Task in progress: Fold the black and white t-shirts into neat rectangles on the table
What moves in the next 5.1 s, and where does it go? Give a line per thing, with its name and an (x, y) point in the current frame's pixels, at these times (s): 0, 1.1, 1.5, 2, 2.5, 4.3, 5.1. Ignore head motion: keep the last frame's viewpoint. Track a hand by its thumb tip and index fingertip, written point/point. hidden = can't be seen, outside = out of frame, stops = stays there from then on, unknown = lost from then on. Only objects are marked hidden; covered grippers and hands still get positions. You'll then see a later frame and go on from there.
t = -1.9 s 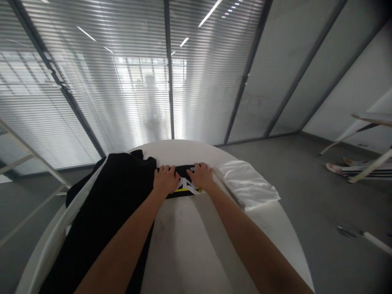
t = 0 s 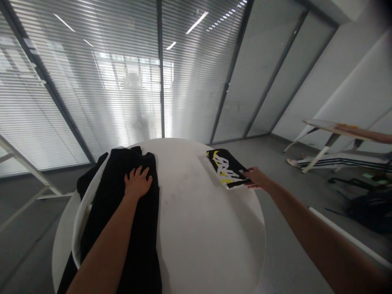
black Nike t-shirt: (122, 219) (122, 219) (129, 212) (160, 205) (160, 214) (162, 212) (161, 215)
left hand: (151, 176)/(148, 168) (154, 177)/(151, 171) (152, 171)/(150, 168) (165, 147)/(167, 157) (151, 158)/(149, 155) (154, 162)/(156, 163) (144, 183)/(143, 182)

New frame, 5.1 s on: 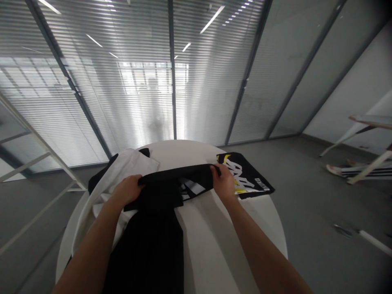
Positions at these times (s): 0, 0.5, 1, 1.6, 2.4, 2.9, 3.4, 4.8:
black Nike t-shirt: (156, 225) (156, 225) (155, 227) (162, 223) (175, 220) (197, 222) (197, 216) (168, 82)
left hand: (145, 186)/(145, 186) (140, 179)/(142, 179) unknown
right hand: (214, 167)/(212, 166) (211, 170)/(210, 170) (203, 180)/(198, 176) (198, 175)/(204, 172) (193, 195)/(185, 188) (185, 184)/(193, 186) (200, 189)/(191, 181) (253, 40)/(245, 42)

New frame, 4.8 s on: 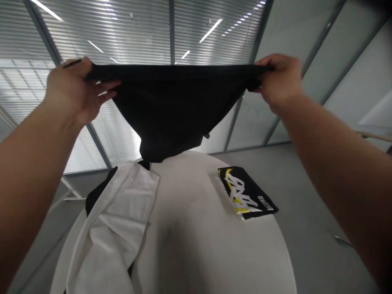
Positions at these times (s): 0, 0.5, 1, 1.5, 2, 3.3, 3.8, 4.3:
black Nike t-shirt: (173, 106) (173, 225) (179, 244) (179, 244) (179, 240) (172, 232) stops
left hand: (94, 65)/(97, 63) (77, 271)/(86, 275) (130, 236)/(136, 226) (157, 207)/(155, 193) (157, 220)/(155, 204) (126, 183)/(117, 183) (129, 175)/(125, 168) (122, 173)/(116, 164)
right hand: (257, 69)/(249, 69) (270, 262)/(249, 262) (214, 223)/(205, 218) (197, 216)/(194, 202) (200, 224)/(196, 210) unknown

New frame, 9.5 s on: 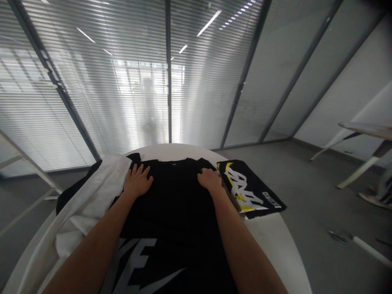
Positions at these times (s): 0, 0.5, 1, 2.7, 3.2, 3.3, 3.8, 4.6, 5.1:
right hand: (201, 174)/(202, 172) (199, 175)/(203, 164) (208, 168)/(208, 165) (239, 160)/(239, 165) (219, 157)/(217, 157) (207, 163)/(207, 162) (200, 167)/(198, 162) (194, 173)/(197, 166) (194, 174)/(195, 168)

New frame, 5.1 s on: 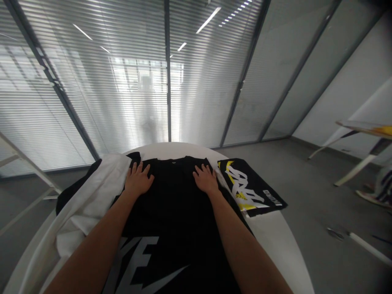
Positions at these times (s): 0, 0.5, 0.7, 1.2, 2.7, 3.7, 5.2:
black Nike t-shirt: (171, 230) (171, 230) (171, 230) (175, 228) (174, 228) (165, 233) (163, 234)
left hand: (152, 175)/(149, 164) (164, 180)/(162, 170) (164, 179)/(162, 170) (164, 179)/(162, 169) (163, 179)/(162, 170) (168, 161)/(170, 168) (163, 160)/(165, 164)

